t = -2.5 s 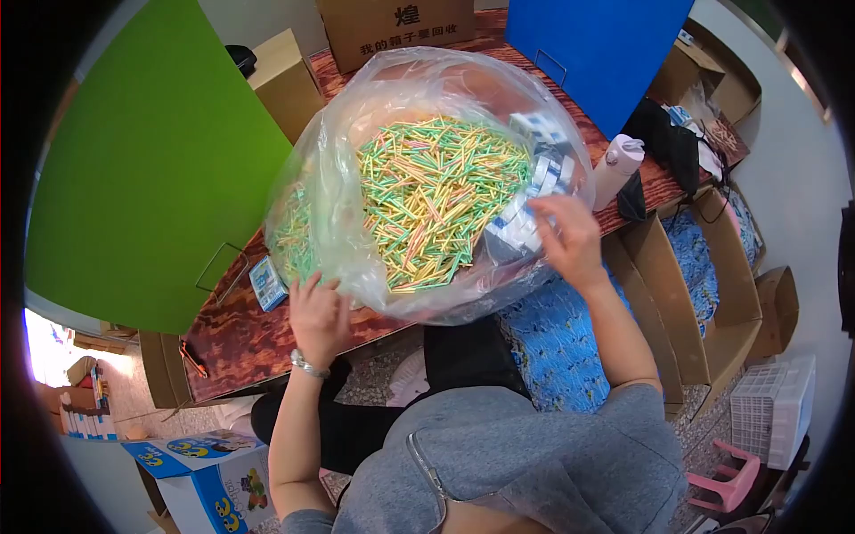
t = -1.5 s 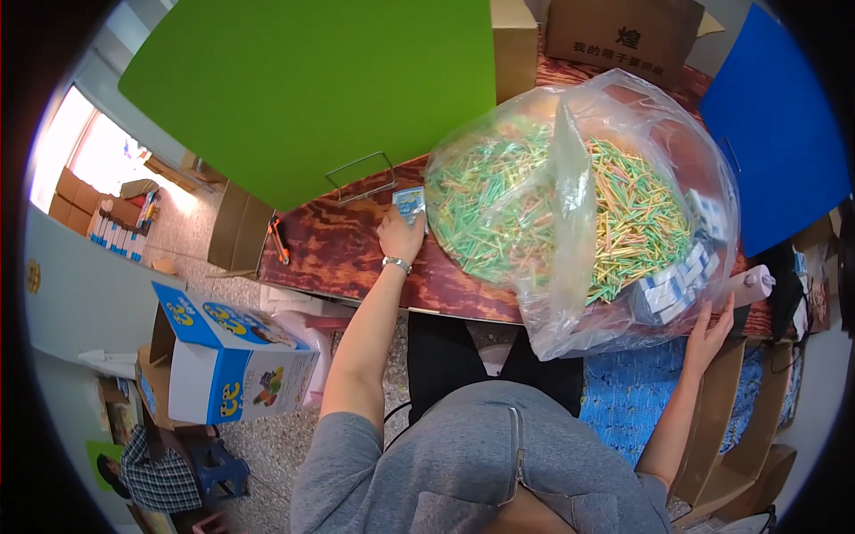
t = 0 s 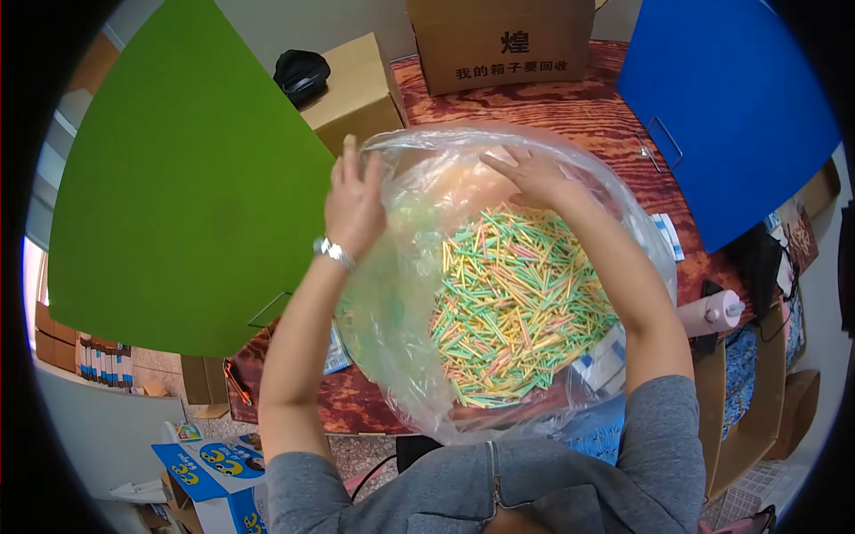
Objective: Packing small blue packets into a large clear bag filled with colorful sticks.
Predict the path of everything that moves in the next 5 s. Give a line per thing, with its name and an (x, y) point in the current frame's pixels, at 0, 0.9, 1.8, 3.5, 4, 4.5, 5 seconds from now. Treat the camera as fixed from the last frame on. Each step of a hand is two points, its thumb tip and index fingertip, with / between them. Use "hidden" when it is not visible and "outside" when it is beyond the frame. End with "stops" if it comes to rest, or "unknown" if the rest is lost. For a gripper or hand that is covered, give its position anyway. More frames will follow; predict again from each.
left hand: (367, 189)/(374, 149) (408, 146)/(419, 149) (450, 181)/(451, 161) (497, 179)/(498, 162) (487, 183)/(476, 168) (461, 176)/(462, 171) (462, 182)/(470, 181)
right hand: (516, 191)/(484, 156) (499, 162)/(478, 137) (488, 160)/(488, 159) (541, 144)/(536, 146) (524, 191)/(503, 186) (481, 177)/(481, 176) (500, 179)/(488, 167)

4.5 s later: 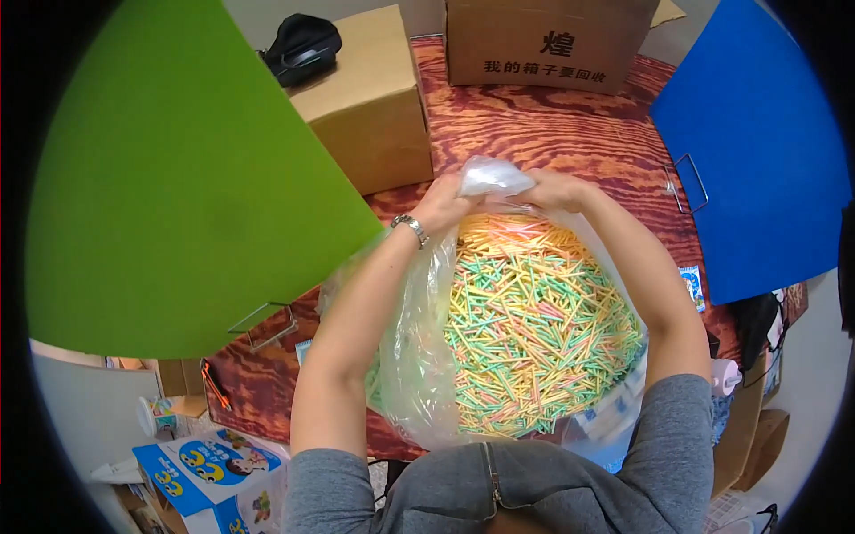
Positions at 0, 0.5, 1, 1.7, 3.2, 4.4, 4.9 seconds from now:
large clear bag of colorful sticks: (508, 314) (516, 311) (535, 324) (537, 333) (504, 317) stops
left hand: (485, 195)/(486, 188) (484, 202)/(491, 200) (471, 207)/(483, 202) (475, 192)/(483, 187) (493, 206)/(502, 201) (382, 296)/(378, 274) (354, 276)/(346, 270)
right hand: (507, 200)/(505, 196) (529, 207)/(515, 187) (592, 215)/(583, 181) (654, 339)/(671, 312) (550, 211)/(556, 172) (482, 195)/(492, 194) (472, 204)/(484, 192)

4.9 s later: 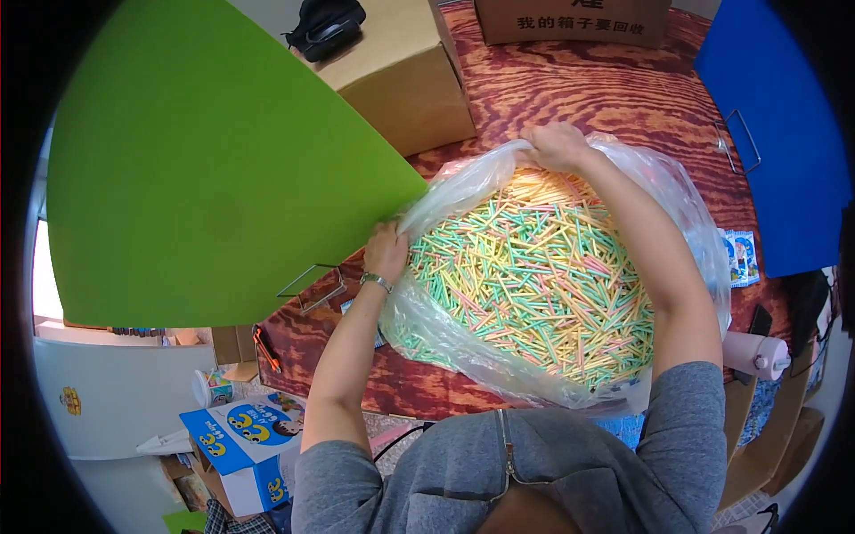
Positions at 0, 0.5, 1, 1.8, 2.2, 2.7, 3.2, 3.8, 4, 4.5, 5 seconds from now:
large clear bag of colorful sticks: (548, 274) (564, 277) (565, 284) (567, 272) (560, 272) (546, 271) (547, 271) (576, 278) (565, 273) (550, 264) (558, 273)
stack of small blue packets: (745, 258) (745, 258) (745, 258) (738, 250) (725, 183) (514, 124) (490, 151) (495, 146) stops
stack of small blue packets: (728, 259) (728, 259) (728, 259) (728, 259) (728, 259) (728, 259) (731, 249) (734, 239) (735, 238) (571, 108) (552, 148)
left hand: (403, 235)/(395, 230) (494, 234)/(481, 180) (535, 110)/(547, 143) (561, 162)/(558, 156) (556, 169)/(556, 160) (569, 176)/(564, 163) (571, 184)/(564, 183) (562, 177)/(566, 159) (559, 180)/(562, 165) (562, 183)/(566, 173) (560, 187)/(567, 176)
right hand: (516, 157)/(528, 145) (512, 155)/(522, 146) (524, 170)/(529, 153) (732, 263)/(742, 258) (739, 193)/(741, 176) (527, 122)/(516, 108) (508, 154)/(490, 136) (733, 248)/(741, 239) (738, 249)/(738, 239) (571, 110)/(562, 96) (551, 137)/(536, 124)

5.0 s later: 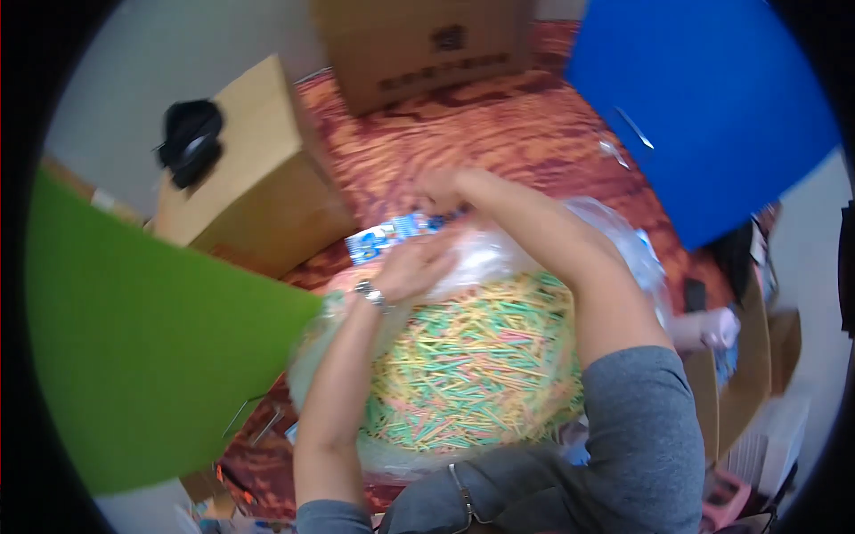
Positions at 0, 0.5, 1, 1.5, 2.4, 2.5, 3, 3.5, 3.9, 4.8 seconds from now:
large clear bag of colorful sticks: (470, 344) (479, 337) (470, 338) (464, 343) (468, 335) (461, 334) (460, 325) (464, 325) (471, 322) (462, 331)
stack of small blue packets: hidden (633, 245) (583, 144) (464, 191) (467, 197) stops
stack of small blue packets: hidden hidden hidden hidden hidden hidden hidden hidden (634, 435) (641, 378)
left hand: (443, 262)/(447, 246) (438, 259)/(442, 239) (441, 263)/(445, 251) (441, 265)/(449, 253) (436, 244)/(433, 228) (430, 240)/(424, 225) (393, 294)/(391, 269) (343, 282)/(342, 246) (357, 463)/(356, 444) (398, 485)/(395, 477)
right hand: (421, 207)/(403, 197) (623, 242)/(626, 229) (576, 141)/(571, 128) (461, 187)/(440, 180) (454, 176)/(454, 167) (459, 184)/(453, 167) (463, 200)/(457, 179) (478, 274)/(446, 239) (643, 368)/(647, 351) (652, 365)/(669, 341)

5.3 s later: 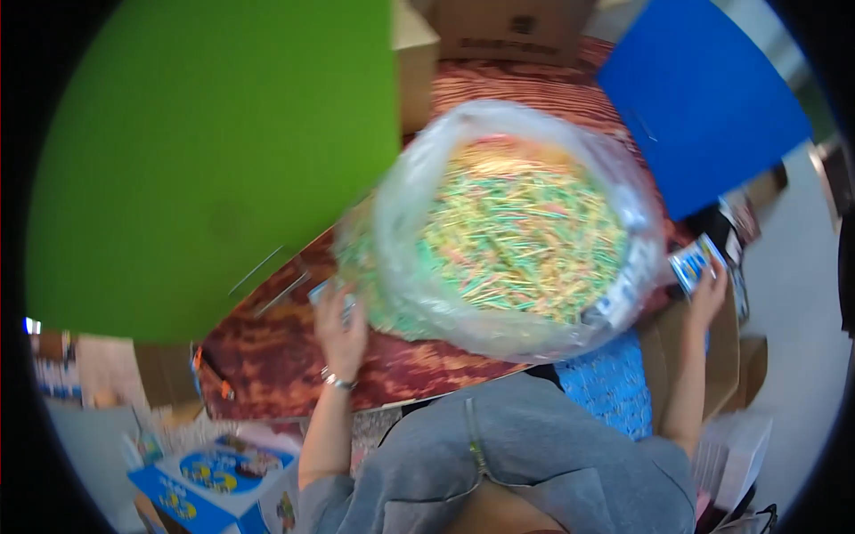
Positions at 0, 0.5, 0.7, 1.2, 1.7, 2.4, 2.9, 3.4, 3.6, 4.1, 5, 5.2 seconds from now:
stack of small blue packets: (696, 264) (658, 154) (626, 145) (600, 154) (592, 153) (577, 146) (556, 138) (560, 124) (533, 108) (504, 137) hidden hidden
left hand: (358, 303)/(348, 286) (325, 292)/(307, 270) (406, 238)/(403, 206) (574, 168)/(582, 151) (578, 190)/(590, 172) (569, 167)/(569, 153) (575, 175)/(579, 164) (581, 181)/(586, 170) (585, 188)/(591, 176) (594, 197)/(598, 184) (554, 167)/(546, 157) (473, 150)/(472, 130)
right hand: (707, 268)/(711, 259) (654, 155)/(665, 139) (626, 145)/(632, 128) (598, 150)/(600, 132) (591, 147)/(590, 134) (577, 141)/(573, 130) (556, 131)/(549, 121) (559, 117)/(551, 105) (532, 102)/(522, 89) (501, 131)/(486, 124) (540, 100)/(524, 96) (552, 140)/(526, 99)

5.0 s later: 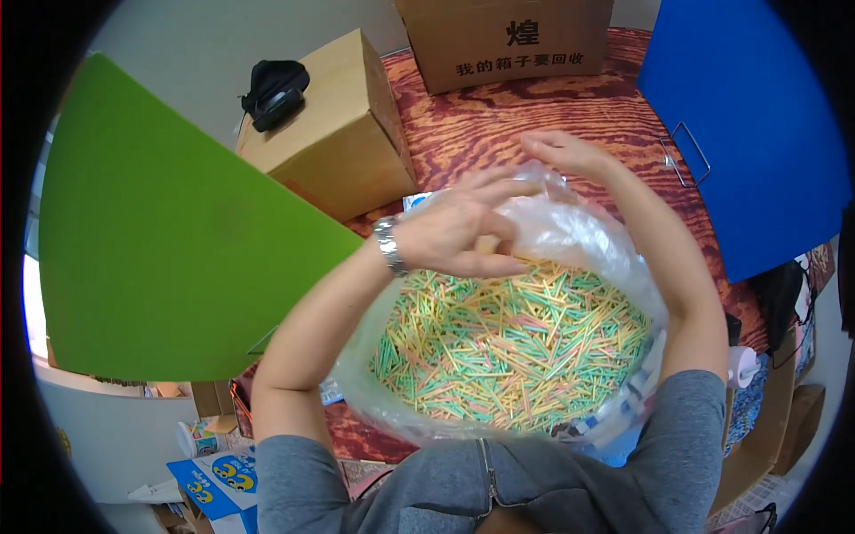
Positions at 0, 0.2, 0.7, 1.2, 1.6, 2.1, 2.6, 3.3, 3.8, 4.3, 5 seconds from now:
stack of small blue packets: (330, 390) (330, 390) (330, 390) (325, 379) (343, 370) (310, 428) (341, 434) (283, 479) (314, 435) (276, 460) (295, 489)
left hand: (510, 269)/(503, 252) (439, 233)/(437, 208) (422, 216)/(434, 192) (327, 388)/(307, 377) (351, 389)/(317, 378) (290, 435)/(310, 410) (358, 458)/(343, 419) (303, 503)/(269, 455) (325, 455)/(307, 427) (263, 473)/(233, 432) (258, 473)/(280, 473)
right hand: (521, 151)/(512, 143) (519, 222)/(479, 168) (551, 188)/(524, 171) (344, 382)/(326, 378) (343, 370)/(324, 341) (335, 458)/(319, 455) (349, 438)/(336, 432) (307, 481)/(291, 453) (337, 448)/(324, 415) (298, 457)/(265, 444) (293, 511)/(275, 477)

